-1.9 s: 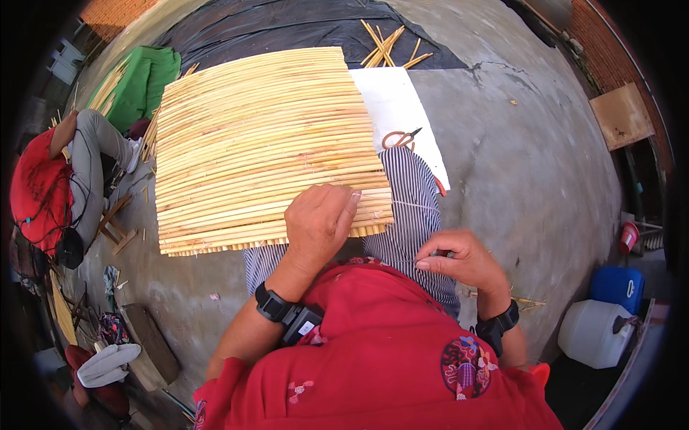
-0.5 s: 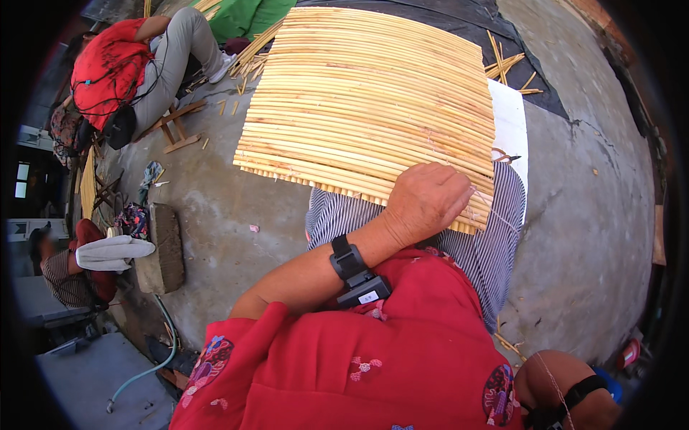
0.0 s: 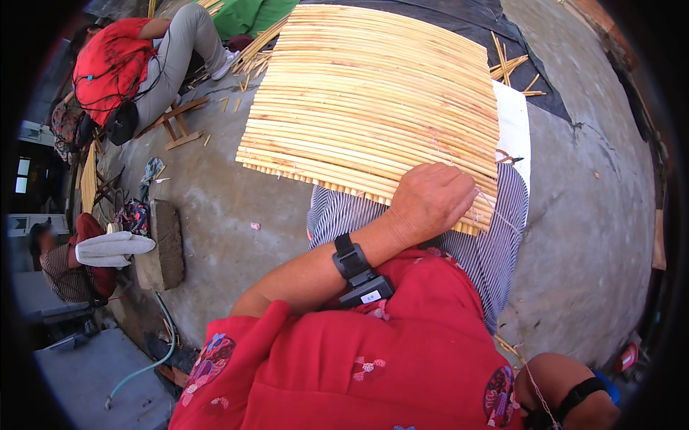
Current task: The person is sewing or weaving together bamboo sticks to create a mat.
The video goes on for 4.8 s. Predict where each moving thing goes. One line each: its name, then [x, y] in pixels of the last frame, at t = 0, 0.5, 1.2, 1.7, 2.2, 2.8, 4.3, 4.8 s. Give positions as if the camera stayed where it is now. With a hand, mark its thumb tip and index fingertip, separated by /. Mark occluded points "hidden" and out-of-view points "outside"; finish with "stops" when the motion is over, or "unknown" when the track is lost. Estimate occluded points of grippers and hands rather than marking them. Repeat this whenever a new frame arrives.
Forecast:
bamboo stick mat: [371, 112] [391, 110] [393, 112] [394, 115] [393, 118] [415, 131] [414, 142] [410, 138]
thin white string: hidden [511, 220] [471, 199] [465, 207] [463, 206] [458, 238] stops
metal sewing needle: hidden hidden [481, 221] [472, 224] [468, 230] [470, 247] [459, 253] [457, 253]
left hand: [473, 193]/[465, 191] [476, 191]/[470, 187] [453, 174]/[455, 157] [429, 228]/[428, 227] [432, 204]/[435, 195] [423, 220]/[428, 210] [422, 220]/[430, 235] [427, 221]/[431, 236]

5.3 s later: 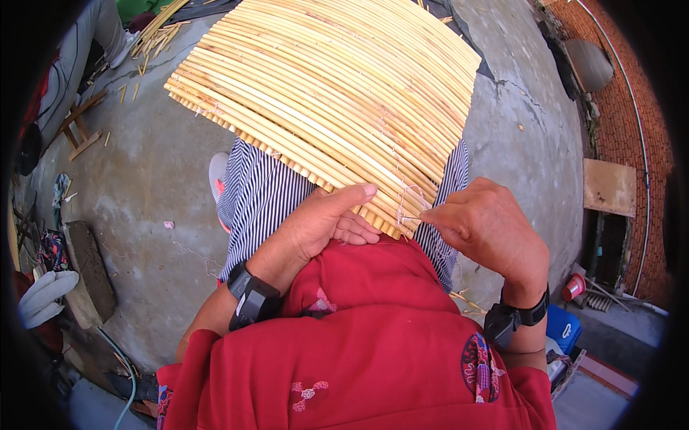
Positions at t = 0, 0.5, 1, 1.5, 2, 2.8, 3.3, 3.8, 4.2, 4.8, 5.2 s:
thin white string: [409, 200] [408, 199] [408, 200] [406, 200] [407, 200] [402, 199] [402, 198] [400, 201] [396, 210] [390, 222] [395, 224]
right hand: [444, 223]/[443, 223] [443, 222]/[437, 222] [444, 222]/[437, 223] [439, 222]/[434, 222] [438, 225]/[437, 228] [434, 227]/[437, 231] [431, 222]/[434, 226] [430, 225]/[433, 232] [420, 217]/[428, 222] [419, 212]/[422, 216] [411, 212]/[417, 216]

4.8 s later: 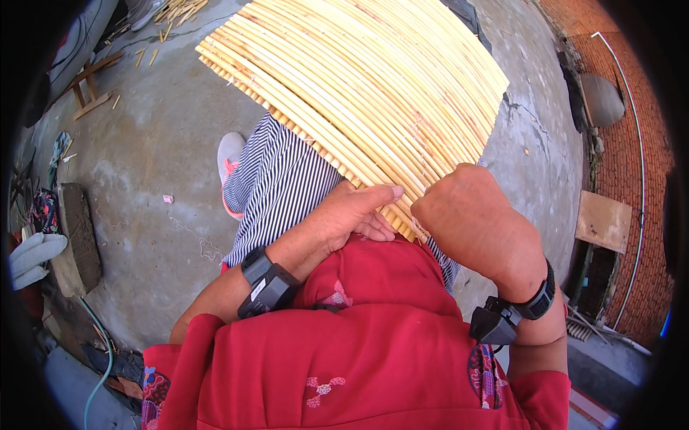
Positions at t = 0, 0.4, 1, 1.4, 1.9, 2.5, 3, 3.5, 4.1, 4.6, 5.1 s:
bamboo stick mat: [363, 92] [363, 93] [380, 81] [400, 106] outside [522, 166] [522, 166] [489, 157] [457, 149] [446, 147] [450, 148]
thin white string: [416, 226] [420, 228] [429, 231] [454, 226] [454, 226] [454, 226] [454, 226] hidden hidden hidden hidden
left hand: [399, 190]/[396, 196] [397, 189]/[395, 199] [390, 187]/[391, 198] [387, 184]/[389, 198] [443, 155]/[429, 144] [412, 253]/[428, 245] [373, 252]/[382, 207] [383, 235]/[392, 207] [371, 229]/[382, 219] [382, 238]/[393, 230] [372, 220]/[388, 226]
right hand: [440, 220]/[442, 224] [433, 219]/[437, 224] [444, 203]/[443, 198] [475, 163]/[483, 148] [513, 165]/[491, 138] [513, 244]/[511, 198] [487, 250]/[486, 197] [481, 229]/[466, 187] [447, 237]/[427, 194] [384, 230]/[371, 220] [379, 235]/[366, 230]

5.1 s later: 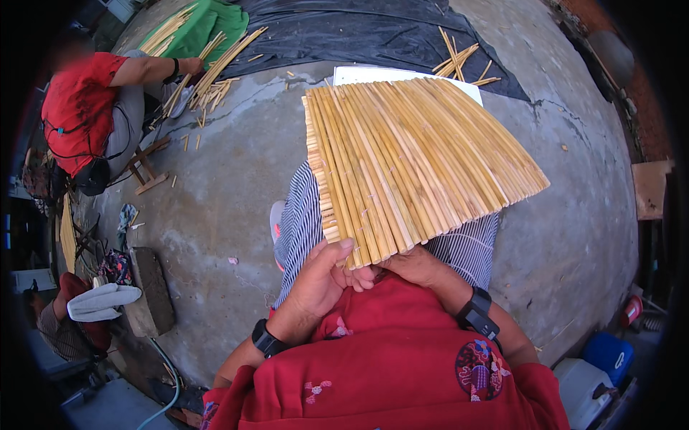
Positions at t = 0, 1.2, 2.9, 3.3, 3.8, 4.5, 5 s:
bamboo stick mat: [411, 163] [426, 165] [449, 146] stops
left hand: [344, 239]/[366, 243] [369, 236]/[391, 201] [423, 217]/[440, 185] [420, 219]/[437, 186] [417, 216]/[437, 187] [415, 229]/[422, 193] [412, 231]/[425, 199]
right hand: [371, 255]/[362, 252] [381, 257]/[374, 236] [435, 240]/[441, 233] [434, 243]/[440, 236] [433, 250]/[436, 240] [434, 257]/[431, 246] [433, 254]/[430, 240]

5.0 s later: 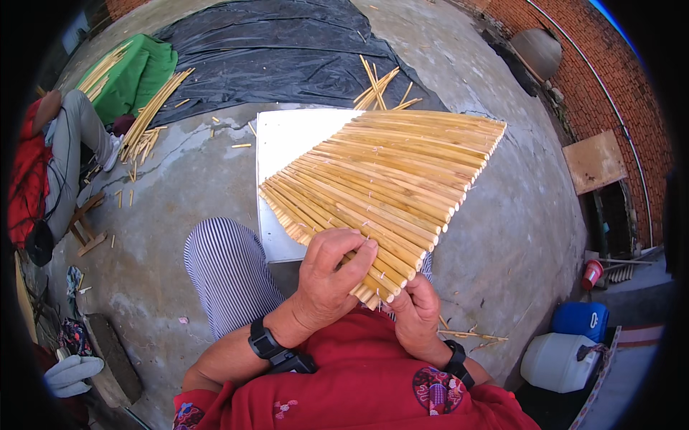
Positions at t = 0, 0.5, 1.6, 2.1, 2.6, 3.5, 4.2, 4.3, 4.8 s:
thin white string: hidden hidden hidden hidden [377, 318] [376, 304] [379, 309] [382, 309] [376, 307]
right hand: [390, 290]/[384, 278] [387, 288]/[383, 275] [384, 288]/[385, 275] [383, 285]/[382, 274] [388, 286]/[379, 277] [385, 281]/[377, 271] [393, 279]/[379, 275] [393, 281]/[379, 276] [399, 275]/[382, 259]

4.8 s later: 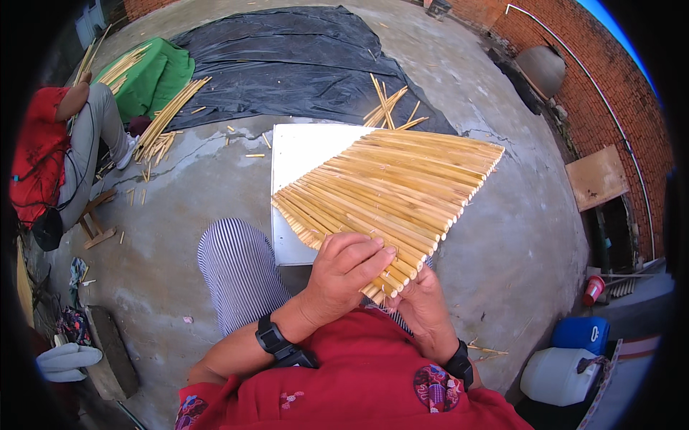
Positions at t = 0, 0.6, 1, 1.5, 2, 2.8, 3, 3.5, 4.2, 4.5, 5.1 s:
bamboo stick mat: [390, 198] [399, 210] [368, 198] [342, 212] [337, 205] [334, 203] [335, 206] [331, 210] [326, 215] stops
thin white string: [382, 307] [395, 296] [403, 289] stops
red-handled pliers: hidden hidden [436, 254] [436, 254] [426, 241] [447, 233] [495, 259] [531, 304] [393, 298] [381, 300] [382, 301]
left hand: [375, 274]/[389, 251] [358, 274]/[387, 262] [301, 281]/[289, 249] [326, 287]/[323, 267] [326, 291]/[321, 272] [326, 290]/[320, 271] [328, 289]/[324, 271] [329, 287]/[328, 272] [332, 286]/[332, 271] stops
right hand: [405, 274]/[390, 262] [430, 253]/[405, 247] [402, 255]/[384, 238] [375, 275]/[363, 268] [426, 242]/[425, 232] [443, 243]/[437, 242] [496, 271]/[488, 252] [534, 316]/[528, 300] [403, 318]/[405, 298] [391, 317]/[399, 304] [388, 316]/[398, 307]

